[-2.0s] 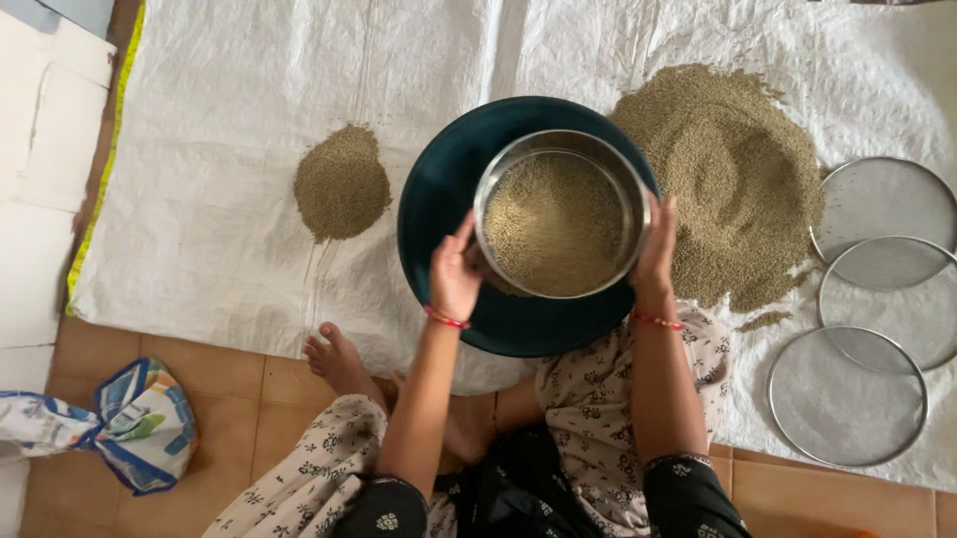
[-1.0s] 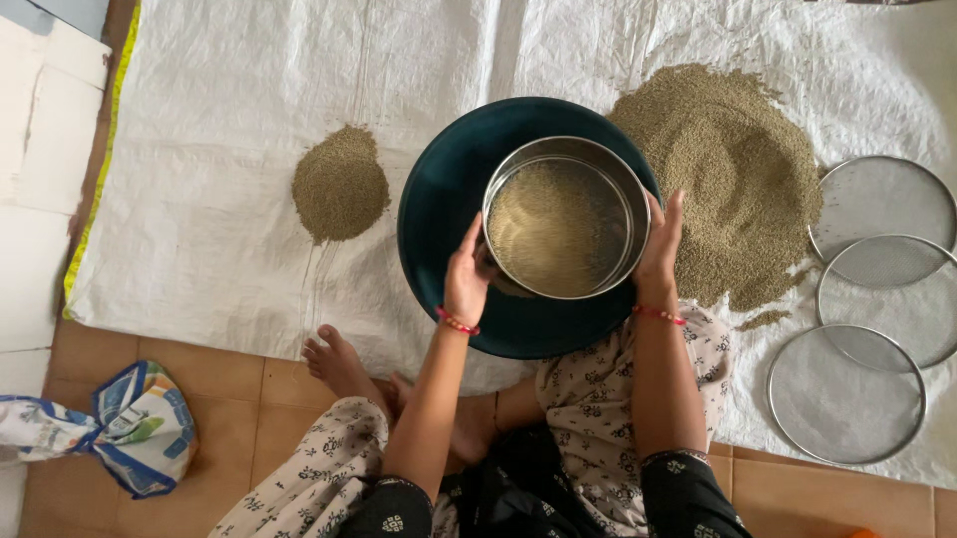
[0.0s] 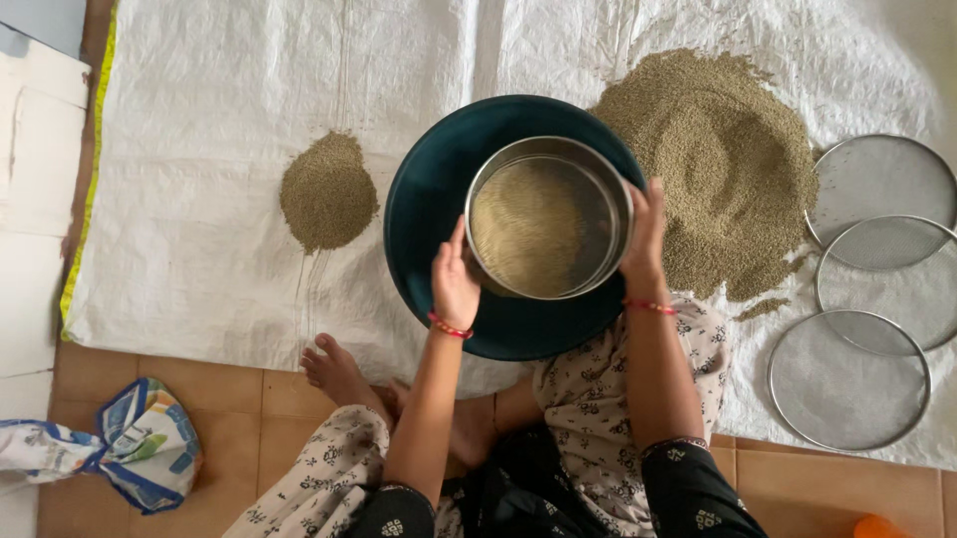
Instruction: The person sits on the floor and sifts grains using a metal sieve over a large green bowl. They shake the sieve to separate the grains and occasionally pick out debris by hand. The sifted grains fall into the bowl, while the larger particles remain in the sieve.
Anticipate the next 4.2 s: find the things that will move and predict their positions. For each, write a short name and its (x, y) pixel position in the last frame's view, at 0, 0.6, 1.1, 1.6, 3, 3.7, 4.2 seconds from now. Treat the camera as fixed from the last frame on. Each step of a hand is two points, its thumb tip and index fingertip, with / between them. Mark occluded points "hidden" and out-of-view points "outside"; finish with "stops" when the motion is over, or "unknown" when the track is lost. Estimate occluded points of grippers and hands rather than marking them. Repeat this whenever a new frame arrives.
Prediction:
round steel sieve with grains: (547, 218) (537, 221) (548, 220) (556, 215) (475, 242) (548, 220) (558, 212)
left hand: (437, 244)/(461, 216) (437, 256)/(448, 221) (440, 252)/(458, 222) (442, 255)/(463, 228) (377, 265)/(397, 238) (433, 271)/(454, 239) (445, 269)/(459, 237)
right hand: (657, 176)/(606, 174) (636, 190)/(603, 180) (659, 183)/(617, 179) (666, 174)/(621, 164) (608, 211)/(548, 210) (650, 186)/(600, 173) (675, 190)/(624, 170)

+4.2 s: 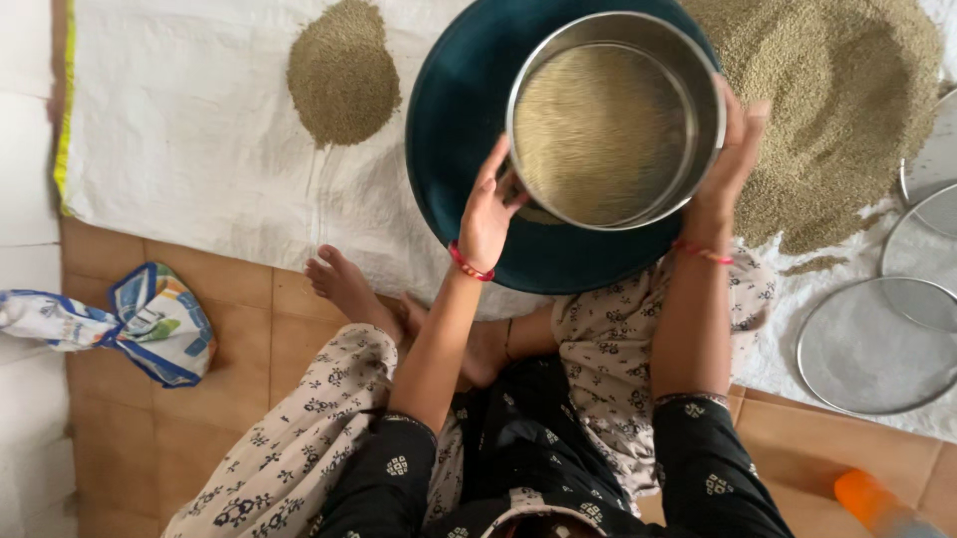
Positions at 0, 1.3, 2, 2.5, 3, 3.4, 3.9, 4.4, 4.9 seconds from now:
round steel sieve with grains: (615, 121) (496, 141) (592, 129) (594, 134) (549, 141) (563, 136) (554, 167) (532, 140) (527, 134)
left hand: (473, 179)/(491, 141) (400, 171)/(408, 129) (463, 182)/(482, 132) (468, 171)/(484, 136) (428, 168)/(451, 129) (439, 170)/(459, 121) (459, 186)/(458, 123) (551, 170)/(501, 119) (617, 146)/(591, 79)
right hand: (770, 105)/(706, 72) (650, 170)/(602, 135) (723, 102)/(675, 78) (737, 113)/(676, 88) (692, 134)/(636, 100) (696, 133)/(649, 98) (630, 160)/(619, 144) (605, 176)/(607, 163) (593, 186)/(594, 146)

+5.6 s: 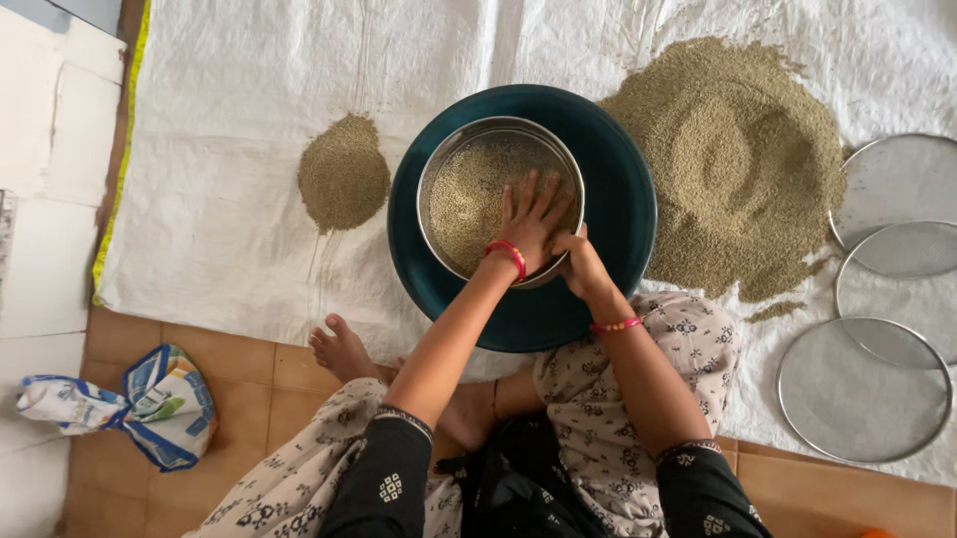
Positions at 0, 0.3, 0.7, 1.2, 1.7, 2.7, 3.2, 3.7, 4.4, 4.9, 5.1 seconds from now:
round steel sieve with grains: (501, 202) (514, 176) (488, 199) (512, 179) (479, 209) (483, 208) (503, 185) (496, 183) (517, 169) (496, 192) (529, 167)
left hand: (560, 234)/(571, 195) (510, 191)/(441, 173) (544, 183)/(504, 144) (541, 224)/(502, 180) (512, 174)/(443, 149) (510, 187)/(445, 156) (535, 217)/(535, 188) (402, 206)/(398, 179) (391, 214)/(393, 186) stops
right hand: (554, 245)/(555, 218) (563, 234)/(569, 200) (546, 250)/(552, 201) (564, 238)/(567, 202) (544, 253)/(547, 198) (548, 251)/(549, 198) (559, 230)/(546, 216) (554, 229)/(536, 217) (557, 224)/(537, 220) (558, 229)/(545, 223) (569, 222)/(555, 214)

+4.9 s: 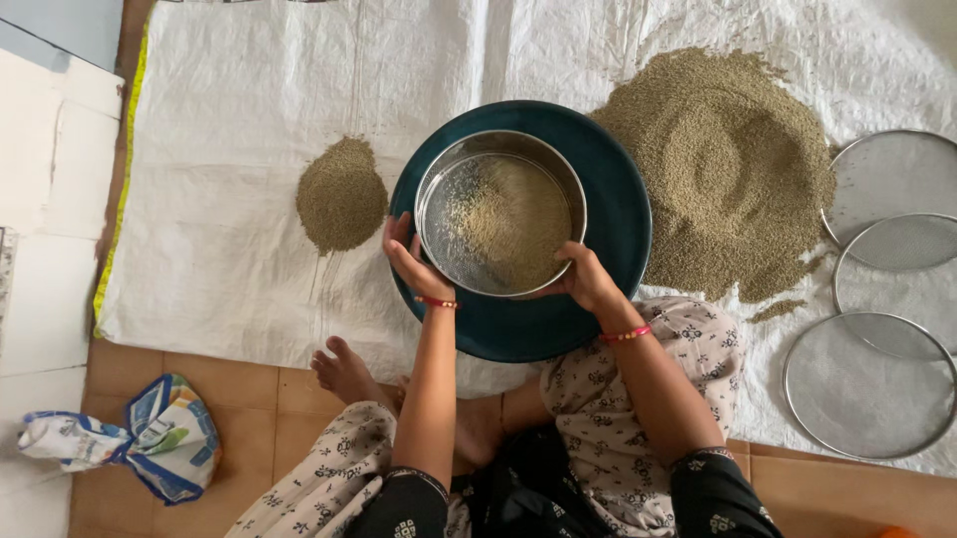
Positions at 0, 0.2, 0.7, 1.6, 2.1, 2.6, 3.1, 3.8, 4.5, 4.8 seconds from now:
round steel sieve with grains: (499, 214) (531, 187) (528, 196) (505, 223) (514, 220) (521, 209) (547, 183) (502, 231) stops
left hand: (391, 241)/(392, 215) (394, 243)/(393, 218) (398, 247)/(400, 222) (396, 250)/(402, 226) (396, 255)/(404, 233) (398, 257)/(404, 236) (405, 251)/(407, 231) (412, 240)/(428, 222) (406, 249)/(428, 242) (408, 249)/(442, 229)
right hand: (562, 247)/(549, 241) (573, 240)/(558, 232) (572, 243)/(561, 236) (570, 258)/(566, 236) (580, 251)/(564, 248) (577, 246)/(563, 238) (588, 236)/(572, 230) (570, 263)/(555, 263) (577, 268)/(566, 262) (580, 268)/(562, 253)

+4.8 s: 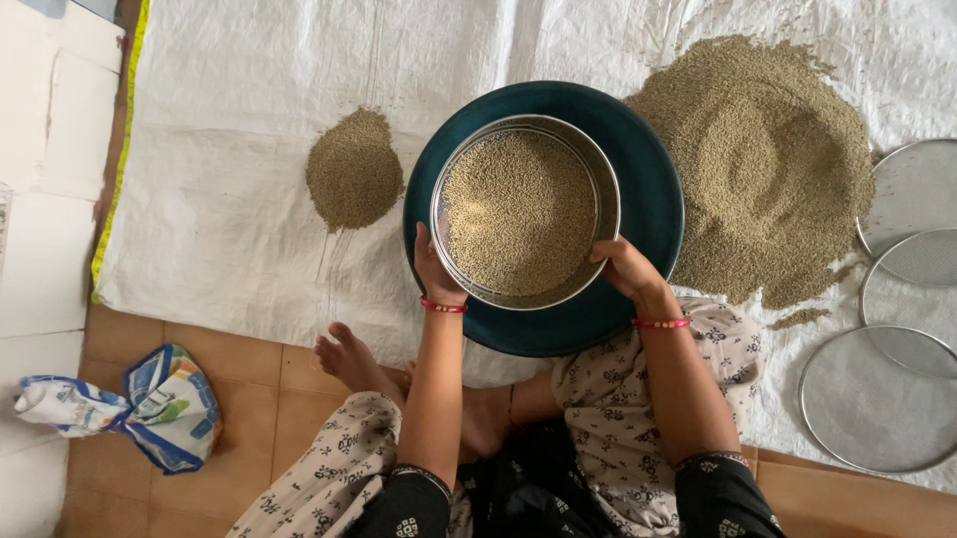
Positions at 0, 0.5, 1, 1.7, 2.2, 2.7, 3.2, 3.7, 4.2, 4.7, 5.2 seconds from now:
round steel sieve with grains: (525, 212) (524, 219) (524, 218) (523, 221) (522, 222) (537, 195) (527, 204) stops
left hand: (417, 227)/(454, 208) (422, 231)/(458, 210) (422, 234)/(454, 217) (422, 237)/(453, 218) (424, 237)/(454, 217) (504, 231)/(504, 219) (513, 240)/(506, 227) (513, 230)/(510, 225) (494, 227)/(498, 217) (501, 229)/(504, 212) (506, 248)/(500, 237)
right hand: (595, 254)/(576, 238) (596, 255)/(579, 246) (597, 256)/(585, 252) (597, 257)/(581, 251) (596, 257)/(579, 242) (594, 248)/(588, 207) stops

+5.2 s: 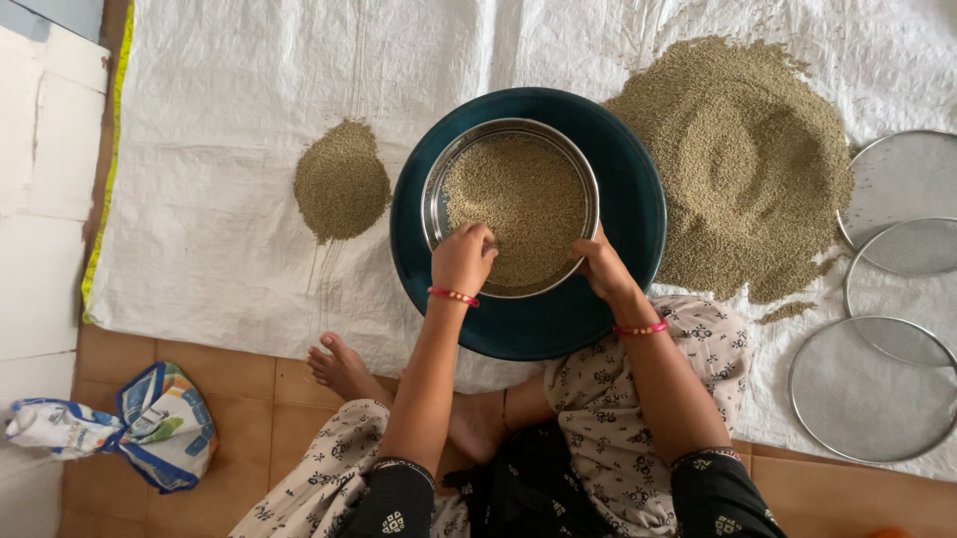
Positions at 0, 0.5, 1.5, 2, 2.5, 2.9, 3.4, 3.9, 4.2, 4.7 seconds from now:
round steel sieve with grains: (510, 208) (508, 212) (512, 202) (507, 209) (511, 203) (511, 204) (500, 214) (493, 224) (491, 226) (498, 218)
left hand: (496, 250)/(489, 239) (490, 249)/(485, 246) (497, 243)/(486, 226) (488, 249)/(482, 244) (487, 233)/(499, 231) (494, 233)/(505, 227) (516, 214)/(508, 203) (515, 196)/(511, 181) (512, 193)/(508, 185) (506, 195)/(507, 193)
right hand: (573, 250)/(581, 205) (572, 252)/(575, 216) (574, 243)/(576, 214) (569, 248)/(575, 216) (573, 247)/(576, 211) (573, 248)/(576, 214) (568, 252)/(572, 211) (563, 255)/(562, 217) (563, 256)/(563, 220) (568, 252)/(572, 212)

